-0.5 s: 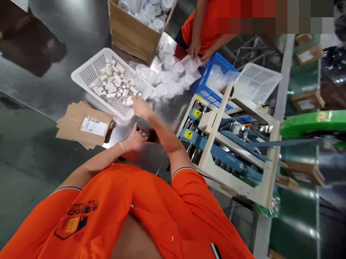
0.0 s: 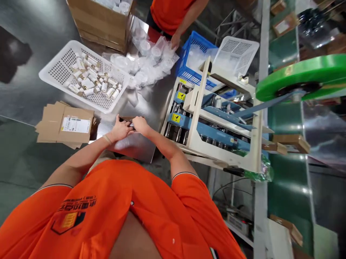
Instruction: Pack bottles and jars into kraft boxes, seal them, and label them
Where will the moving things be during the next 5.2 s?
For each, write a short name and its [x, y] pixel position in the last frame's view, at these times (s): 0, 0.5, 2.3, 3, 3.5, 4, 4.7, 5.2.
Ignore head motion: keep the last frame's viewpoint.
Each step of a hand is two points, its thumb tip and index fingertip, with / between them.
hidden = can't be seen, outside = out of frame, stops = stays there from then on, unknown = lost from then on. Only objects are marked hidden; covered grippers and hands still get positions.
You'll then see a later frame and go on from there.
small kraft box: [69, 124] [69, 124] [69, 124] [73, 129] [114, 122] [136, 129] [146, 126] [142, 124]
left hand: [133, 132]/[131, 132] [133, 131]/[135, 129] [154, 129]/[161, 120] [88, 145]/[82, 142] [106, 126]/[99, 111] [135, 119]/[130, 122] [143, 131]/[142, 127] [146, 126]/[138, 113]

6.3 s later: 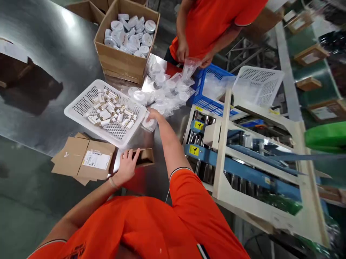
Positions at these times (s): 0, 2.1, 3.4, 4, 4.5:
small kraft box: [142, 157] [146, 164] [150, 164] [199, 135] hidden
left hand: [131, 165]/[138, 149] [147, 169]/[145, 168] [144, 164]/[141, 148] [193, 143]/[194, 125] [142, 178]/[144, 170]

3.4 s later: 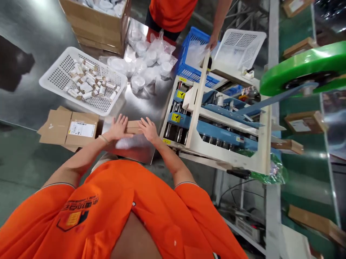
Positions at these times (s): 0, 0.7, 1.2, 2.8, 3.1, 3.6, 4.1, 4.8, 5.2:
small kraft box: [134, 127] [177, 103] hidden hidden hidden hidden hidden hidden hidden
small kraft box: [76, 128] [76, 128] [76, 128] [132, 131] [131, 130] [125, 129] [123, 124] [130, 128] [132, 127]
bagged white jar: [137, 83] [137, 83] [137, 83] [137, 83] [137, 83] [137, 83] [137, 83] [137, 86] [140, 108]
left hand: [129, 130]/[126, 118] [175, 111]/[176, 94] [128, 141]/[130, 136] [134, 120]/[135, 119] [126, 136]/[124, 130] [128, 129]/[119, 123] [125, 133]/[120, 117] [121, 137]/[129, 123] [131, 134]/[127, 116]
right hand: [140, 129]/[136, 123] [147, 129]/[150, 127] [146, 128]/[145, 127] [123, 138]/[120, 137] [126, 132]/[124, 134] [125, 138]/[126, 120] [133, 123]/[133, 122] [137, 90]/[140, 82] [140, 116]/[142, 106]

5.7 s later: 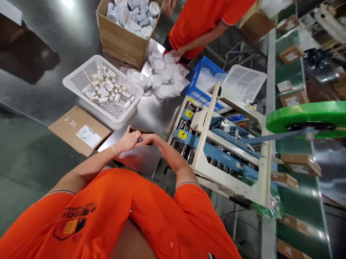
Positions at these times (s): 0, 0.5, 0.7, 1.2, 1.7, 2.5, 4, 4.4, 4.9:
small kraft box: [80, 131] [80, 131] [80, 131] [80, 131] [80, 131] [80, 131] [80, 131] [82, 133] [109, 128]
left hand: [140, 142]/[141, 137] [140, 143]/[140, 143] [141, 144]/[141, 143] [140, 142]/[139, 141] [138, 142]/[139, 141] [141, 138]/[141, 132] [156, 144]/[162, 134] [89, 150]/[81, 149] [97, 140]/[85, 129]
right hand: [136, 145]/[138, 139] [120, 106]/[119, 106] [125, 102]/[122, 100] [143, 133]/[142, 131] [146, 132]/[144, 132] [148, 145]/[145, 145] [158, 141]/[157, 140] [106, 132]/[105, 128] [128, 133]/[126, 132]

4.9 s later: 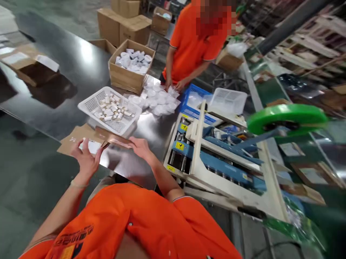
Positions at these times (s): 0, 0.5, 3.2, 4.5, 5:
small kraft box: [112, 138] [136, 153] [137, 146] stops
bagged white jar: hidden hidden [151, 119] [137, 148] hidden
left hand: [102, 148]/[93, 138] [139, 146]/[133, 151] [128, 153]/[134, 140] [134, 154]/[139, 151] [134, 158]/[138, 155]
right hand: [129, 143]/[128, 142] [145, 160]/[141, 155] [149, 117]/[154, 114] [153, 106]/[152, 105] [143, 102]/[148, 103]

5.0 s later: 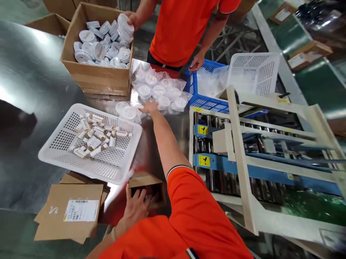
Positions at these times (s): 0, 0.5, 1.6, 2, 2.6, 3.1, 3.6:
small kraft box: [147, 191] [146, 190] [146, 190] [144, 187] [155, 195] [156, 196] [154, 200]
bagged white jar: [145, 109] [155, 139] [151, 160] stops
left hand: [147, 207]/[151, 197] [145, 205]/[150, 195] [150, 204]/[149, 200] [149, 202]/[151, 197] [163, 211]/[157, 203] [161, 211]/[157, 204] [149, 205]/[150, 191]
right hand: [135, 109]/[142, 107] [151, 138]/[154, 130] [124, 138]/[124, 137] [122, 145]/[122, 142] [157, 197]/[154, 199] [167, 195]/[166, 188] [161, 209]/[159, 209]

